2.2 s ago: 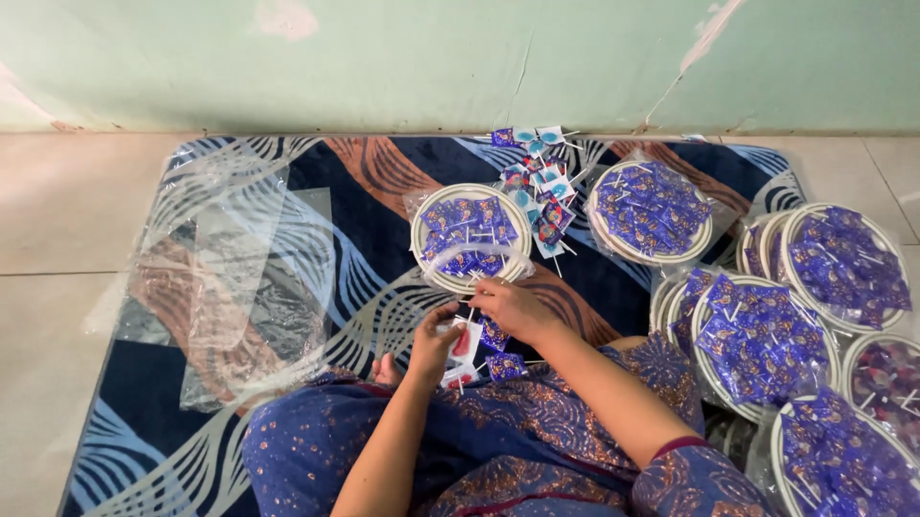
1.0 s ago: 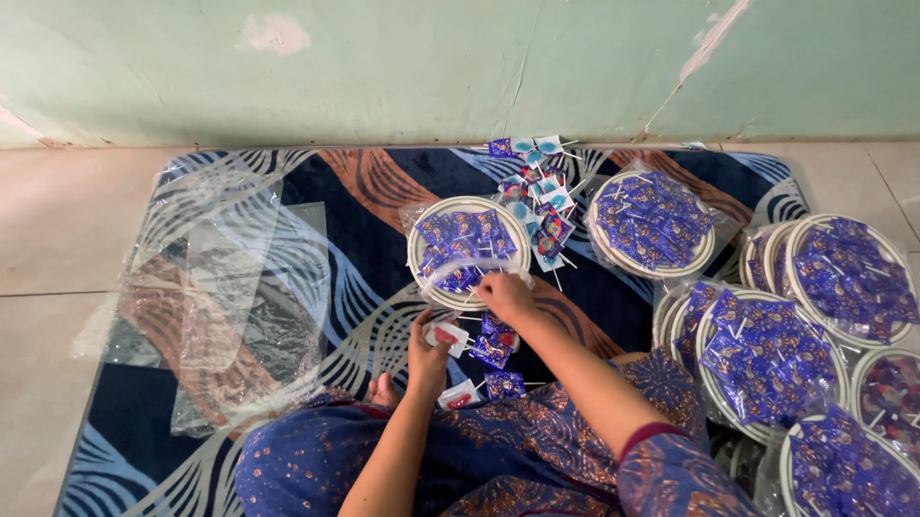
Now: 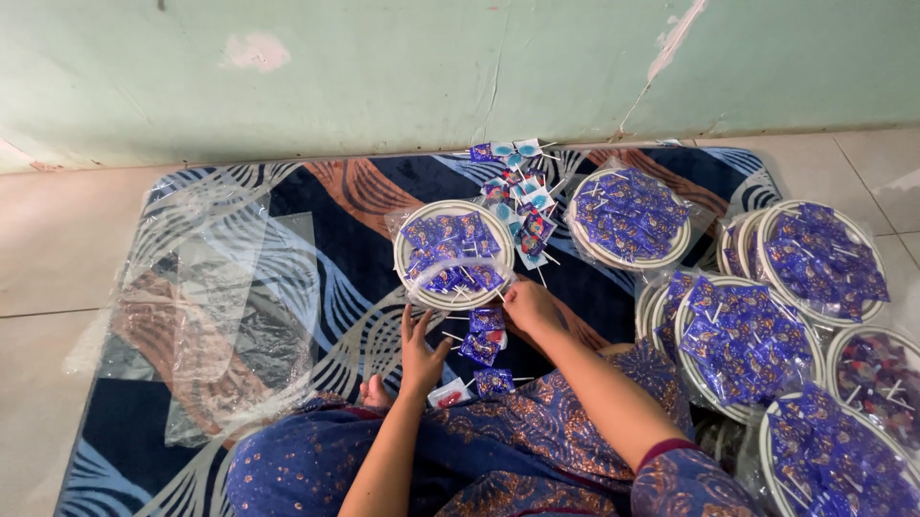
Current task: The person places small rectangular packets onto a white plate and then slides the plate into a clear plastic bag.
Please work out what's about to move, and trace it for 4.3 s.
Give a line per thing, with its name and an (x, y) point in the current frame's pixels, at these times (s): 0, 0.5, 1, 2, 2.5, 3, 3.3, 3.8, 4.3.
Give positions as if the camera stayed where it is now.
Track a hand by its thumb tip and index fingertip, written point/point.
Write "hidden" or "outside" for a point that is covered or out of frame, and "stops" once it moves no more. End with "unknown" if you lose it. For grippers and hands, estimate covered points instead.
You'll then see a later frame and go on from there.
purple lollipop packet: (493, 382) (493, 382) (493, 382) (499, 353) (502, 339) (476, 334) (479, 312) (454, 279) hidden
purple lollipop packet with white and red back: (448, 393) (448, 393) (448, 393) (448, 393) (448, 393) (448, 393) (448, 393) (448, 393) (444, 361)
purple lollipop packet with white and red back: (482, 346) (482, 346) (482, 346) (489, 330) (474, 334) (435, 328) (420, 327) (419, 326) (411, 321)
left hand: (453, 342)/(431, 312) (464, 357)/(448, 319) (454, 401)/(443, 344) (466, 343)/(465, 332) (453, 352)/(444, 337) (432, 347)/(420, 337) (418, 345)/(410, 327) (429, 342)/(411, 324) (419, 336)/(406, 321)
right hand: (506, 302)/(505, 301) (482, 285)/(485, 283) (502, 373)/(509, 354) (523, 329)/(519, 332) (519, 342)/(511, 343) (491, 354)/(500, 347) (500, 338)/(504, 336) (457, 292)/(465, 297) (449, 379)/(440, 355)

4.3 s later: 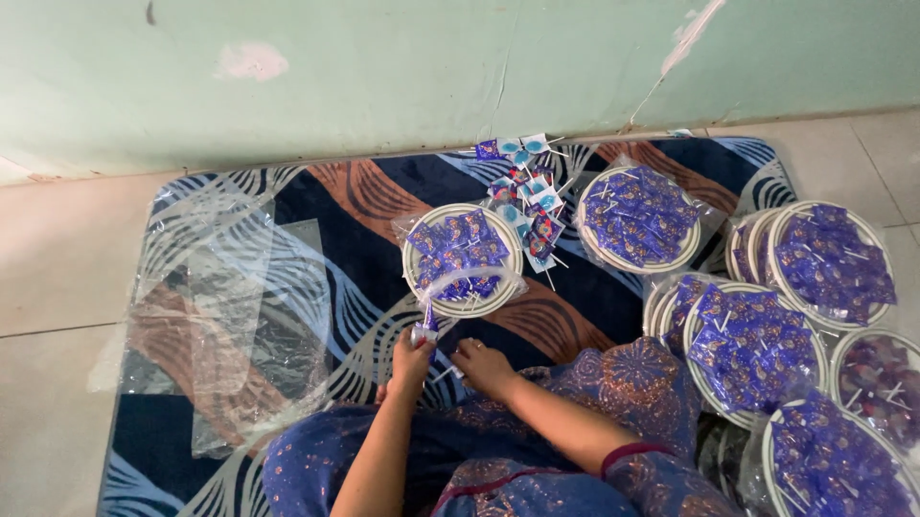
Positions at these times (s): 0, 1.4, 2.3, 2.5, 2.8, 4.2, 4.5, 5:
purple lollipop packet with white and red back: (459, 368) (447, 297) hidden hidden hidden hidden hidden hidden
purple lollipop packet with white and red back: (425, 330) (423, 334) (439, 336) stops
purple lollipop packet: hidden hidden (488, 334) (491, 332) (489, 336) (463, 257) (464, 260) hidden
left hand: (433, 342)/(418, 326) (437, 342)/(421, 322) (440, 345)/(430, 336) (436, 344)/(414, 330) (438, 347)/(426, 338) (437, 352)/(439, 330) stops
right hand: (463, 383)/(453, 360) (443, 321)/(444, 287) (499, 329)/(498, 318) (514, 347)/(518, 335) (506, 360)/(510, 356) (437, 285)/(462, 247) (441, 296)/(461, 255) (450, 298)/(459, 264)

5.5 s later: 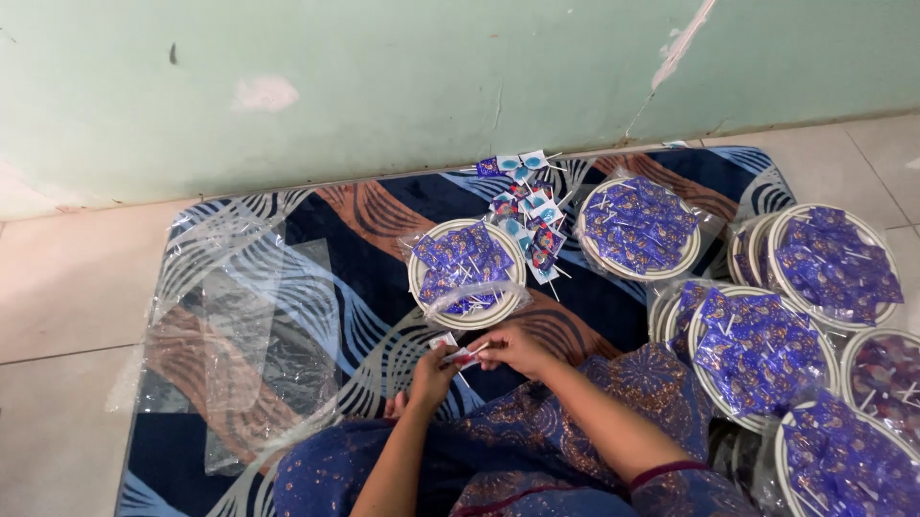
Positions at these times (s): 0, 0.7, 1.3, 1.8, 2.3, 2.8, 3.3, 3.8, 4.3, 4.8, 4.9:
purple lollipop packet with white and red back: (463, 356) (468, 303) hidden hidden hidden hidden hidden hidden hidden hidden hidden
purple lollipop packet: (441, 343) (451, 347) (465, 351) (480, 325) (472, 306) (473, 300) (470, 298) (470, 298) hidden hidden hidden
purple and red lollipop packet: hidden hidden hidden hidden (543, 244) (543, 244) (540, 242) (536, 239) (554, 264) (458, 363) (454, 362)
purple and red lollipop packet with white and blue back: hidden hidden hidden hidden hidden hidden hidden hidden (549, 272) (452, 370) (450, 368)
left hand: (462, 363)/(462, 346) (449, 373)/(460, 350) (455, 344)/(454, 335) (442, 340)/(443, 336) (450, 345)/(442, 331) (437, 333)/(435, 317) (441, 337)/(439, 321) (444, 334)/(443, 320) (448, 344)/(447, 331) (449, 351)/(445, 346) (444, 348)/(440, 344)
right hand: (479, 355)/(470, 344) (468, 323)/(465, 307) (472, 340)/(472, 330) (490, 325)/(498, 310) (471, 336)/(466, 322) (477, 323)/(470, 312) (543, 263)/(554, 243) (530, 253)/(548, 235) (545, 267)/(550, 269) (463, 372)/(473, 350) (474, 376)/(480, 366)

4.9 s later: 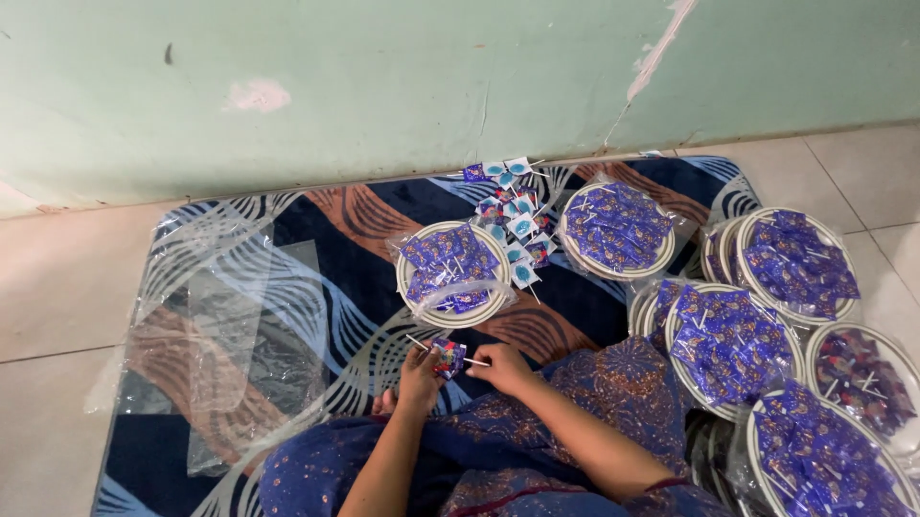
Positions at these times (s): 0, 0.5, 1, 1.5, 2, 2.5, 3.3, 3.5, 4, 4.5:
purple and red lollipop packet: (448, 358) (459, 352) (479, 274) (479, 263) stops
purple and red lollipop packet with white and blue back: (444, 363) (447, 367) (451, 372) (458, 363) (470, 328) (474, 313) (453, 278) stops
purple and red lollipop packet: hidden hidden (540, 248) (540, 248) (540, 248) (540, 248) (540, 248) (540, 248) (541, 250) (556, 260)
left hand: (437, 348)/(433, 344) (437, 347)/(440, 344) (447, 359)/(449, 350) (462, 360)/(463, 348) (444, 338)/(437, 321) (452, 335)/(436, 311) (450, 331)/(437, 313) (444, 331)/(432, 314) (447, 339)/(447, 332) (445, 339)/(446, 329)
right hand: (467, 374)/(473, 365) (484, 363)/(483, 360) (493, 302)/(491, 300) (469, 330)/(458, 325) (492, 335)/(491, 334) (486, 333)/(490, 330) (469, 309)/(464, 307) (508, 281)/(501, 278) (537, 257)/(559, 257) (552, 265)/(559, 260)

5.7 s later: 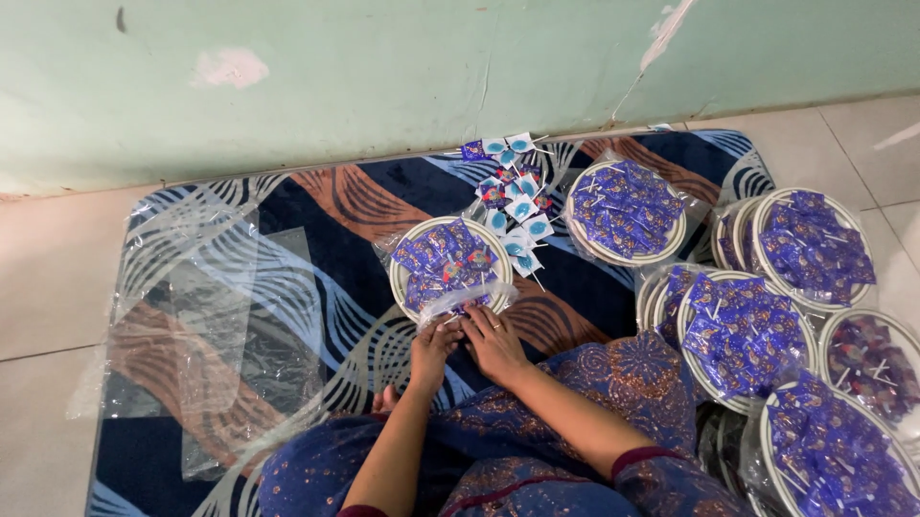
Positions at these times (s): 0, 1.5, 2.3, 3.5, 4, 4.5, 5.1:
purple and red lollipop packet: hidden (541, 267) (471, 339) (411, 280) stops
purple and red lollipop packet: hidden (544, 273) (464, 345) (455, 342) (452, 307) (460, 304) hidden
purple and red lollipop packet with white and blue back: (538, 227) (538, 227) (538, 227) (538, 227) (538, 227) (538, 227) (538, 250)
left hand: (441, 325)/(449, 314) (458, 351)/(457, 333) (452, 342)/(451, 335) (448, 346)/(437, 329) (456, 355)/(454, 319) (465, 357)/(448, 317) (474, 354)/(466, 321)
right hand: (467, 346)/(460, 319) (546, 281)/(549, 275) (504, 351)/(502, 346) (472, 342)/(470, 331) (461, 313)/(459, 311) (513, 261)/(513, 257) (526, 270)/(524, 245)

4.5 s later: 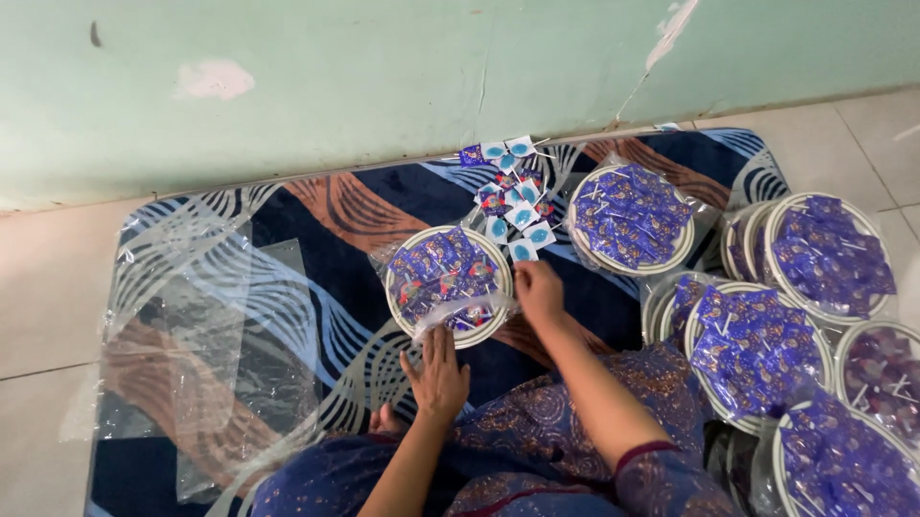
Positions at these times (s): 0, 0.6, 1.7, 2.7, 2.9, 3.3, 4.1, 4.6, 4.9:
purple and red lollipop packet with white and blue back: (522, 251) (521, 265) (476, 367) (464, 315) (462, 318) (462, 318) hidden hidden hidden
purple and red lollipop packet with white and blue back: (539, 236) (540, 257) (475, 388) (450, 361) (452, 360) (455, 361) (456, 318) stops
left hand: (467, 371)/(449, 330) (475, 368)/(466, 334) (466, 364)/(460, 358) (445, 366)/(434, 342) (447, 362)/(430, 340) (451, 359)/(435, 342) (440, 358)/(430, 345) (432, 349)/(407, 334) (432, 347)/(407, 329)
right hand: (515, 271)/(515, 267) (529, 277)/(526, 252) (476, 373)/(479, 336) (471, 323)/(479, 308) (472, 358)/(472, 355) (474, 364)/(464, 363) (464, 330)/(459, 326) (513, 249)/(496, 220) (520, 257)/(505, 235)

